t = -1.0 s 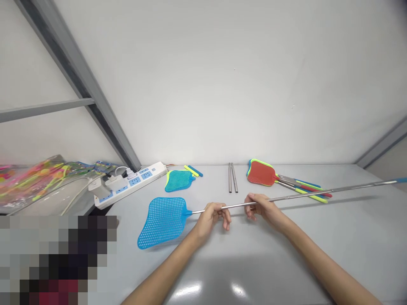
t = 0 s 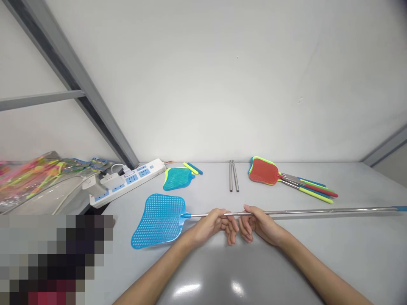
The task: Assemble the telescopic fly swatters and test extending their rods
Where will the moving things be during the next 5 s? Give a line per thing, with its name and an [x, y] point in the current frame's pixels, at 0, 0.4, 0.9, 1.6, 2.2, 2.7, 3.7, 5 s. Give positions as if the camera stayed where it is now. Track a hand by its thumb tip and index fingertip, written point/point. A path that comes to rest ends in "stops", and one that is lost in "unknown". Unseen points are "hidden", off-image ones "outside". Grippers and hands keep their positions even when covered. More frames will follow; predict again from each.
blue telescopic fly swatter: [265, 213] [265, 216] [273, 208] [270, 211] [269, 213] [274, 216] [279, 219] [272, 206]
left hand: [227, 209]/[240, 232] [232, 212]/[247, 240] [224, 202]/[237, 223] [194, 196]/[204, 191] [197, 204]/[211, 201] [203, 206]/[220, 206] [208, 206]/[226, 208] [194, 210]/[210, 207]
right hand: [246, 205]/[251, 232] [242, 208]/[247, 239] [253, 202]/[260, 223] [252, 204]/[254, 222] [249, 205]/[250, 226] [246, 207]/[245, 229] [243, 205]/[240, 230] [250, 201]/[249, 224]

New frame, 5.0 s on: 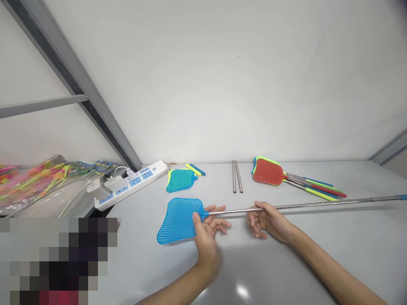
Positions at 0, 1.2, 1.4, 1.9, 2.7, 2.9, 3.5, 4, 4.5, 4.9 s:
blue telescopic fly swatter: [279, 208] [277, 215] [277, 215] [277, 216] [279, 218] [280, 220] [279, 220] [275, 214] [273, 205] [272, 205]
left hand: [198, 213]/[214, 209] [204, 217]/[225, 217] [202, 217]/[225, 217] [203, 221]/[229, 218] [207, 222]/[234, 223] [209, 223]/[237, 235] [215, 225]/[235, 223] [206, 207]/[226, 209] [194, 200]/[209, 202] [189, 199]/[205, 199]
right hand: [255, 203]/[255, 226] [251, 206]/[248, 234] [250, 207]/[247, 234] [250, 208]/[248, 237] [249, 210]/[244, 241] [250, 211]/[244, 243] [251, 209]/[246, 247] [251, 204]/[262, 226] [263, 194]/[270, 215] [261, 195]/[268, 216]

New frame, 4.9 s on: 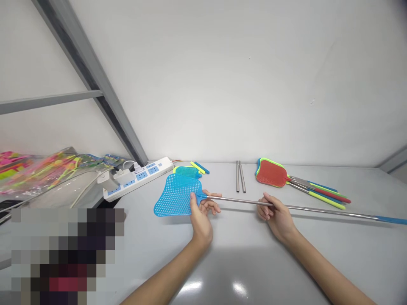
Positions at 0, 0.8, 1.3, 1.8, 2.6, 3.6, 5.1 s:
left hand: [194, 194]/[209, 195] [211, 193]/[217, 199] [209, 193]/[216, 200] [216, 194]/[219, 195] [219, 192]/[221, 192] [213, 193]/[219, 208] [243, 209]/[234, 212]

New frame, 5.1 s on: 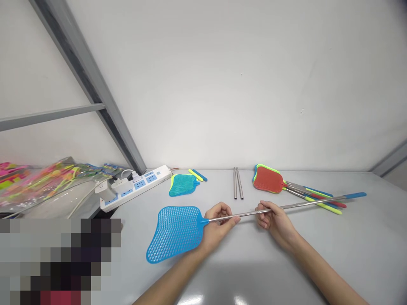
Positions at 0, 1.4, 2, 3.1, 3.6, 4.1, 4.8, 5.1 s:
blue telescopic fly swatter: [268, 211] [268, 210] [269, 212] [271, 215] [271, 215] [275, 213] [276, 218] [276, 217]
left hand: [240, 217]/[232, 219] [219, 202]/[229, 218] [228, 209]/[242, 225] [230, 211]/[247, 225] [228, 208]/[245, 222] [232, 209]/[235, 234] [229, 205]/[231, 207] [229, 205]/[231, 208]
right hand: [262, 202]/[265, 217] [260, 202]/[267, 221] [259, 204]/[267, 228] [255, 207]/[253, 234] [254, 206]/[251, 228] [254, 207]/[258, 229] stops

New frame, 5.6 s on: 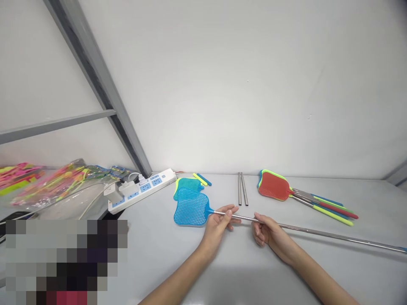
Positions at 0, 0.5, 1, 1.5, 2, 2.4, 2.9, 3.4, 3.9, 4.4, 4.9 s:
blue telescopic fly swatter: [282, 225] [282, 224] [281, 222] [279, 221] [278, 220] [282, 219] [284, 219] [289, 221] stops
left hand: [232, 210]/[235, 204] [230, 209]/[233, 200] [218, 204]/[229, 198] [220, 206]/[232, 202] [218, 205]/[232, 201] [220, 206]/[231, 200] [217, 205]/[220, 195] [216, 205]/[223, 203] [213, 204]/[221, 214] [215, 205]/[228, 212] [215, 206]/[223, 220]
right hand: [257, 213]/[259, 234] [258, 212]/[260, 234] [259, 212]/[263, 234] [259, 210]/[261, 232] [259, 210]/[262, 230] [262, 207]/[266, 226] stops

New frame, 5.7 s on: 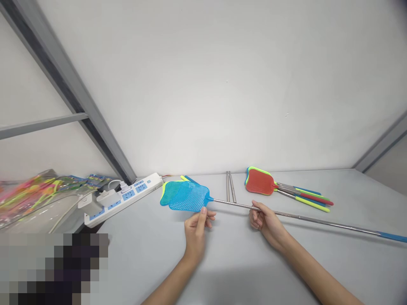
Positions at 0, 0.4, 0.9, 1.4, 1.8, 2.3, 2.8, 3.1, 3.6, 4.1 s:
blue telescopic fly swatter: [276, 213] [276, 212] [271, 214] [266, 219] [267, 222] [266, 218] [263, 222] [263, 224] [266, 229] [265, 234]
left hand: [205, 210]/[216, 214] [211, 215]/[219, 213] [212, 212]/[205, 196] [204, 210]/[196, 194] [204, 210]/[205, 198] [221, 218]/[225, 218] [224, 224]/[227, 234] [224, 225]/[226, 238] [227, 230]/[228, 244] [229, 235]/[232, 248]
right hand: [253, 202]/[257, 220] [254, 202]/[257, 220] [250, 205]/[253, 223] [246, 209]/[250, 230] [243, 212]/[247, 234] [245, 210]/[251, 233] [244, 213]/[251, 240] [243, 215]/[249, 242] [240, 220]/[247, 248] [238, 223]/[242, 255]

